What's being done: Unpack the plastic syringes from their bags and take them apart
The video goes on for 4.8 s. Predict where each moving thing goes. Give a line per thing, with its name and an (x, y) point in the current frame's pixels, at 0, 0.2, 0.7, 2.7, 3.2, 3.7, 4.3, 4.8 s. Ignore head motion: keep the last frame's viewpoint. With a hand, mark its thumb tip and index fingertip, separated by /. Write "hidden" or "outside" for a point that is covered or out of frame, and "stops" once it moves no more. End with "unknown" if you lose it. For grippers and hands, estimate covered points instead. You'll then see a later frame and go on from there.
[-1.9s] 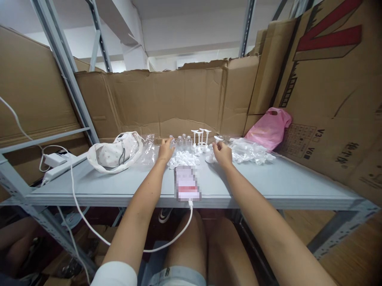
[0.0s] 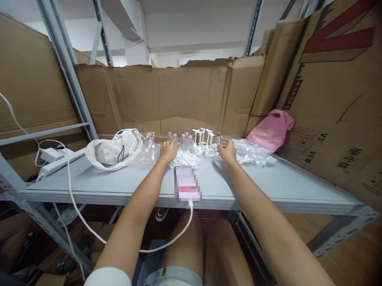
clear plastic bag: (242, 147) (236, 145) hidden (191, 136) (193, 145) (199, 138) (203, 137) (216, 133)
clear graduated syringe barrel: hidden hidden hidden (196, 141) (196, 146) (196, 139) (193, 140) (180, 128)
white syringe plunger: hidden hidden hidden hidden hidden hidden (181, 147) (170, 136)
right hand: (219, 145)/(222, 139) (232, 146)/(236, 141) unknown

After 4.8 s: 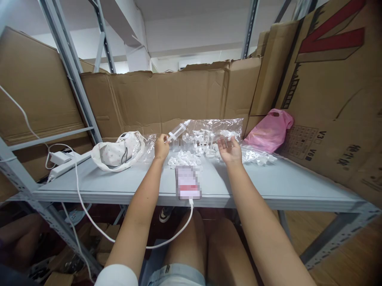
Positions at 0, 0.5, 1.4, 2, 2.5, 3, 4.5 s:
clear plastic bag: (215, 133) (213, 133) (207, 132) (205, 134) (209, 133) (207, 126) (216, 129)
clear graduated syringe barrel: (180, 130) (163, 137) hidden hidden hidden (167, 150) hidden
white syringe plunger: (171, 137) (163, 143) hidden hidden hidden hidden hidden
left hand: (169, 143)/(169, 139) (165, 146)/(164, 144) (187, 148)/(184, 143) (180, 150)/(182, 146) (184, 149)/(184, 147) (186, 150)/(184, 149) (183, 143)/(184, 145)
right hand: (230, 135)/(231, 138) (229, 136)/(230, 139) (226, 135)/(228, 138) (221, 135)/(224, 137) (223, 134)/(223, 135) (205, 141)/(205, 139) (211, 139)/(215, 143)

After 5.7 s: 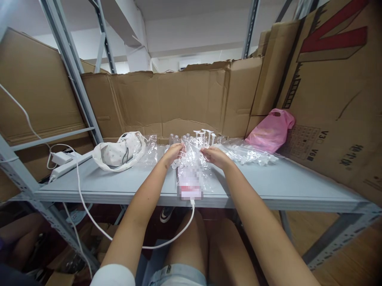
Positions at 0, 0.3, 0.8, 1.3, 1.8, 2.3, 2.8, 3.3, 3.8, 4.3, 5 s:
clear plastic bag: (193, 159) (194, 159) (196, 166) (196, 157) (197, 145) (188, 137) (194, 134) (207, 124) (201, 126) (197, 127) (199, 122)
left hand: (185, 144)/(185, 148) (183, 145)/(183, 147) (178, 140)/(177, 144) (186, 143)/(184, 147) (187, 143)/(184, 146) (182, 140)/(180, 143) (188, 147)/(185, 148) (188, 151)/(188, 144) (192, 146)/(190, 145) (186, 145)/(188, 144) (184, 145)/(186, 142)
right hand: (200, 149)/(203, 151) (203, 147)/(205, 149) (201, 150)/(206, 151) (205, 142)/(208, 146) (205, 142)/(209, 146) (197, 149)/(203, 153) (200, 145)/(203, 147) (206, 141)/(209, 143) (203, 144)/(203, 145) (198, 147)/(200, 147) (201, 145)/(202, 147)

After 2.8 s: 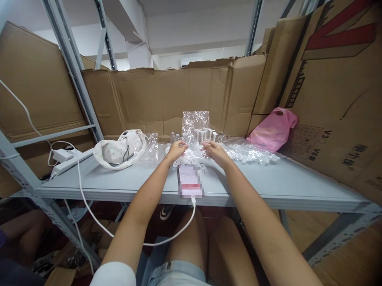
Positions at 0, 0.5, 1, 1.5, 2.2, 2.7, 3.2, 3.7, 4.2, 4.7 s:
clear plastic bag: (195, 133) (209, 122) (203, 124) (199, 125) (202, 120) (190, 125) (165, 138) (149, 146) (157, 146) (157, 151)
left hand: (189, 145)/(186, 147) (189, 150)/(189, 143) (193, 144)/(192, 143) (187, 143)/(189, 142) (185, 144)/(187, 141) (183, 141)/(181, 137) unknown
right hand: (202, 143)/(204, 146) (208, 140)/(210, 141) (205, 143)/(205, 143) (200, 146)/(201, 146) (202, 144)/(204, 146) (201, 144)/(202, 146) (213, 137)/(211, 145) (208, 141)/(207, 148) (209, 143)/(208, 150) (208, 144)/(208, 151)

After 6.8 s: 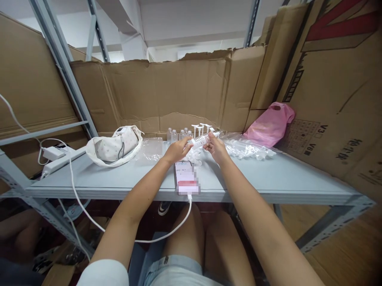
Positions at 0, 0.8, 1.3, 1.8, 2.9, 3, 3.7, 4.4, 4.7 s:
clear graduated syringe barrel: (201, 141) (209, 136) (231, 135) (229, 136) (214, 131) (206, 131) (205, 138) stops
white syringe plunger: (192, 143) (188, 135) (191, 128) (207, 137) (207, 143) hidden hidden hidden hidden
left hand: (192, 147)/(192, 139) (183, 132)/(184, 132) (192, 124)/(193, 127) (209, 135)/(209, 137) (209, 139)/(206, 135) (208, 137)/(205, 138) (198, 144)/(200, 132) (201, 143)/(197, 143) (200, 142)/(197, 143)
right hand: (208, 130)/(209, 139) (222, 127)/(217, 136) (247, 133)/(236, 138) (245, 131)/(233, 138) (223, 128)/(223, 133) (210, 133)/(214, 133) (209, 132)/(208, 137) (213, 129)/(210, 137) (212, 130)/(209, 137)

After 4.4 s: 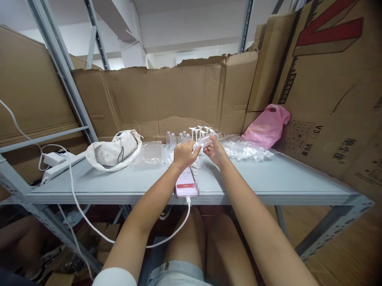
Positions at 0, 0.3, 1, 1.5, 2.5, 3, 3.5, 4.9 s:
clear graduated syringe barrel: (204, 141) (204, 141) (205, 141) (204, 141) (191, 135) (197, 148) (197, 146) (201, 148)
left hand: (199, 146)/(195, 146) (198, 145)/(195, 146) (198, 144)/(196, 144) (198, 142)/(195, 148) (192, 134)/(191, 134) (204, 156)/(200, 143) (203, 148)/(199, 142) (201, 140)/(200, 148)
right hand: (210, 132)/(208, 140) (209, 133)/(207, 140) (210, 133)/(210, 139) (209, 135)/(209, 138) (196, 142)/(197, 147) (202, 138)/(209, 150) (207, 134)/(212, 146) (207, 135)/(212, 146)

